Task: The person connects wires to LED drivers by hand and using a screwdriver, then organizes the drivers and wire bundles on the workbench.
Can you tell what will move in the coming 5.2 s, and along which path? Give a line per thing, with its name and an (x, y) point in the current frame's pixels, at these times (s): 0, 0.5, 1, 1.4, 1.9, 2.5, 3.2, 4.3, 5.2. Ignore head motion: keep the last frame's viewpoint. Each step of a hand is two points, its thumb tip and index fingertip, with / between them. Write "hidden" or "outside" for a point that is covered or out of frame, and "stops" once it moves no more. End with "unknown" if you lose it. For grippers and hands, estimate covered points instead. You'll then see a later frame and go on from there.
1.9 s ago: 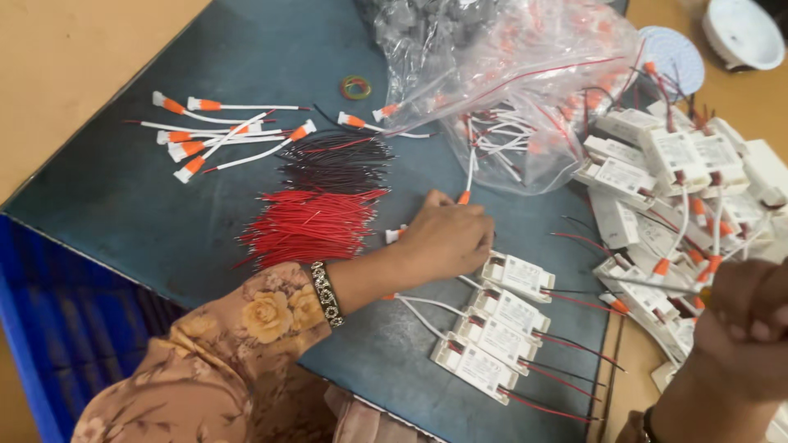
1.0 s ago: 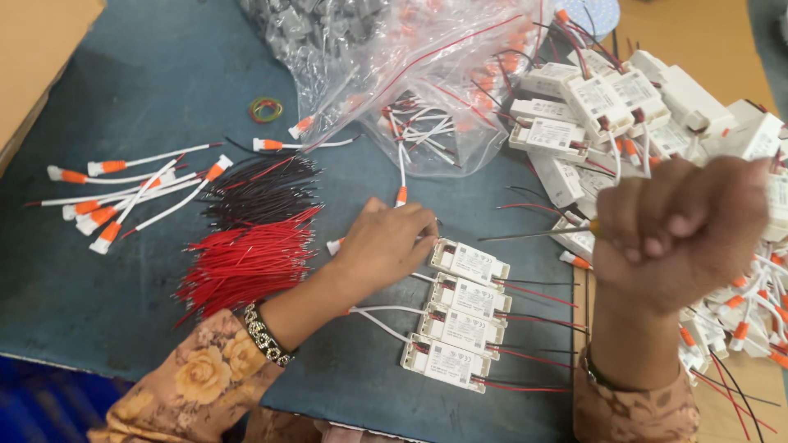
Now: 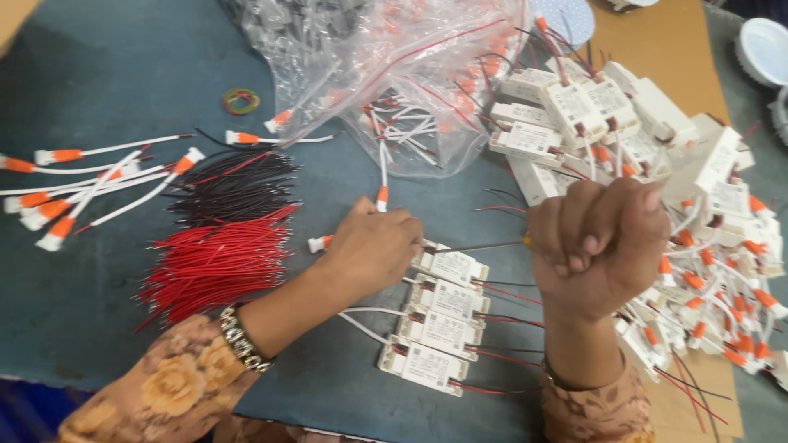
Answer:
yellow-handled screwdriver: (517, 242) (509, 249) (499, 266) (537, 263) (528, 254) (519, 254) (523, 255) (522, 258) (531, 259)
white LED driver with wires: (451, 265) (449, 270) (450, 276) (457, 276) stops
white cable with orange connector: hidden hidden hidden hidden hidden hidden (371, 235) (371, 235) (401, 240)
left hand: (418, 248)/(413, 246) (419, 248)/(414, 244) (418, 251)/(414, 252) (426, 265)/(423, 261) (429, 268)/(428, 263) (431, 265)/(428, 258) (422, 271)/(435, 258) (418, 268)/(426, 258) (417, 273)/(432, 267)
right hand: (664, 192)/(601, 251) (639, 210)/(593, 266) (617, 260)/(581, 305) (697, 249)/(650, 292) (668, 198)/(619, 262) (643, 206)/(601, 267) (638, 202)/(597, 263) (650, 216)/(602, 278) (663, 222)/(620, 271)

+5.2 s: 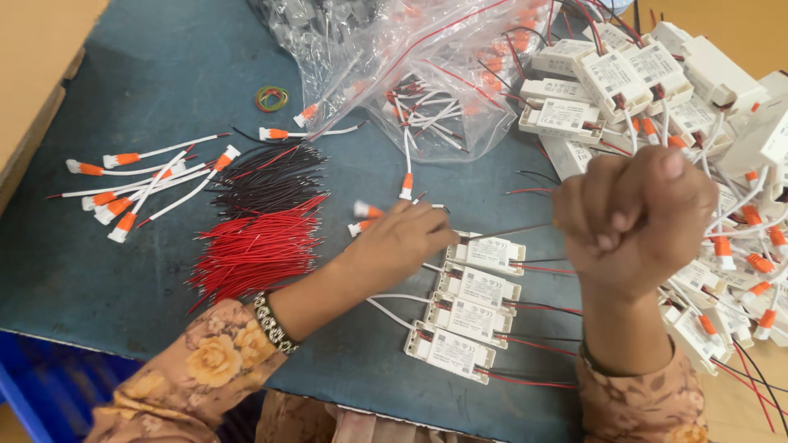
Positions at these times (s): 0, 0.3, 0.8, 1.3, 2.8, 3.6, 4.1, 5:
yellow-handled screwdriver: (545, 225) (697, 286) (643, 341) (632, 350) (575, 315) stops
white cable with orange connector: (420, 213) (430, 214) (428, 213) (423, 200) (384, 134) (349, 161) stops
white cable with orange connector: hidden hidden (413, 208) hidden (350, 110) (371, 184) stops
left hand: (436, 246)/(451, 239) (421, 224)/(426, 208) (418, 225)/(416, 204) (410, 204)/(416, 188) (383, 166)/(380, 141) (219, 157)/(209, 122) (181, 236)/(174, 220) (164, 227)/(158, 222)
right hand: (689, 174)/(644, 233) outside/(777, 375) (763, 409)/(691, 411) (680, 349)/(668, 352) (647, 324)/(648, 323) (647, 333)/(645, 336) (625, 331)/(627, 334) (636, 345)/(620, 341)

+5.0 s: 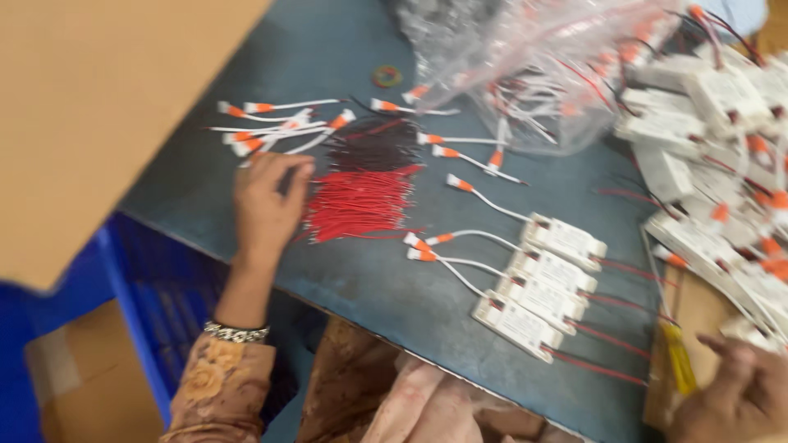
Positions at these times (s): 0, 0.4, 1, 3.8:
white LED driver with wires: (552, 273) (552, 273) (549, 257) (548, 256)
white LED driver with wires: (539, 299) (539, 299) (539, 283) (538, 282)
white LED driver with wires: (518, 326) (518, 326) (528, 311) (519, 309)
bunch of white cables with orange connectors: (278, 128) (278, 128) (278, 128) (264, 64)
left hand: (309, 167)/(305, 162) (440, 319)/(441, 266) (488, 325)/(492, 262) (272, 96)/(255, 87)
right hand: (734, 365)/(713, 361) (603, 335)/(631, 281) (526, 366)/(544, 253) (607, 338)/(616, 317)

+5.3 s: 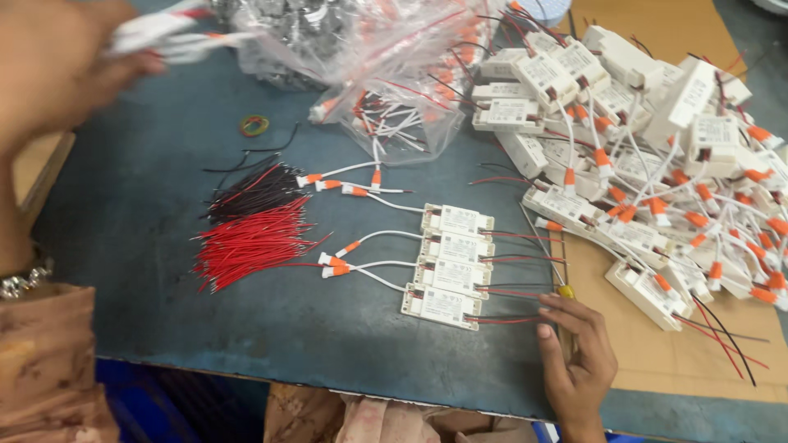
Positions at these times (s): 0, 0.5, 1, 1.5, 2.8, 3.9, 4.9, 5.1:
bunch of white cables with orange connectors: (160, 34) (418, 98) (384, 100) (381, 94) hidden hidden hidden hidden
clear bag of orange-connector cables: (412, 74) (412, 74) (412, 74) (396, 33) (398, 57) (398, 44) (368, 43) (367, 37)
left hand: (170, 67)/(150, 47) (404, 115)/(406, 98) (365, 97)/(378, 89) (353, 94)/(375, 74) (349, 148)/(348, 144) (365, 71)/(364, 70) (298, 46)/(294, 34) (311, 71)/(304, 58)
right hand: (544, 324)/(547, 313) (536, 324)/(538, 313) (531, 304)/(529, 289) (430, 49)/(427, 44) (507, 241)/(509, 224) (499, 234)/(501, 220) (316, 49)/(315, 41) (321, 60)/(320, 68)

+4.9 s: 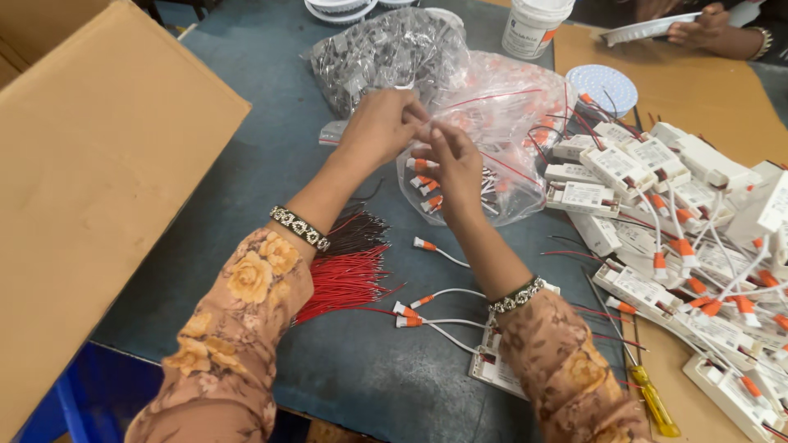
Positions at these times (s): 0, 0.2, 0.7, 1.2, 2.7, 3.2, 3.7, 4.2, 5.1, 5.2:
clear bag of orange-connector cables: (492, 135) (492, 130) (494, 131) (495, 135) (497, 138) (498, 137) (495, 136) (501, 120) (502, 126) (501, 126)
clear bag of grey plastic clips: (384, 59) (384, 59) (389, 67) (387, 74) hidden hidden hidden (388, 66) (386, 101) (385, 102)
left hand: (423, 129)/(420, 119) (428, 150)/(422, 138) (411, 172)/(413, 167) (416, 174)/(413, 166) unknown
right hand: (438, 133)/(432, 124) (439, 142)/(432, 146) (421, 162)/(423, 169) (424, 171)/(422, 183) (403, 196)/(404, 217) (403, 177)/(422, 188) (418, 168)/(415, 197) (428, 148)/(416, 170) (402, 189)/(400, 206) (402, 189)/(400, 207)

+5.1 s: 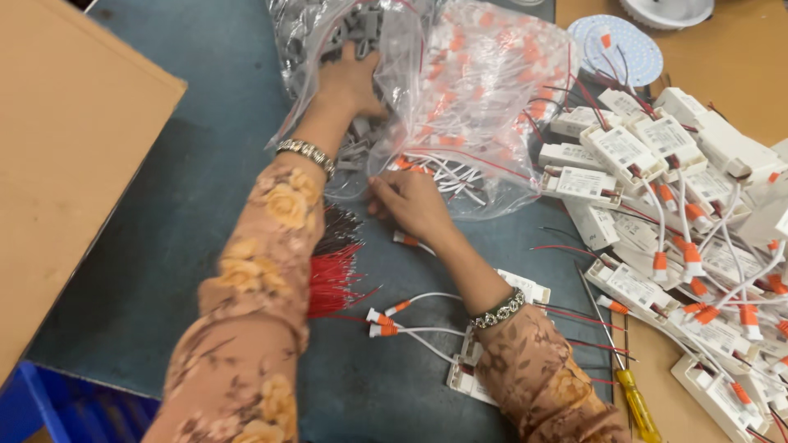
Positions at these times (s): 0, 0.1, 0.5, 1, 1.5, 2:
white LED driver with wires: (524, 288) (524, 288) (524, 288) (524, 288) (524, 288) (509, 303)
clear bag of orange-connector cables: (483, 108) (481, 108) (482, 113) (486, 117) (474, 128) (474, 128)
clear bag of grey plastic clips: (351, 76) (350, 78) (348, 91) (343, 125) stops
handful of grey plastic clips: hidden hidden (360, 99) (349, 97) (466, 219) (477, 257)
left hand: (378, 121)/(376, 58) (382, 117)/(376, 59) (370, 107)/(369, 78) (372, 96)/(370, 78) (492, 228)/(504, 207) (514, 265)/(549, 252)
right hand: (372, 181)/(372, 198) (372, 181)/(372, 198) (373, 177)/(372, 194) (417, 155)/(400, 166) (516, 311)/(519, 291) (542, 330)/(544, 319)

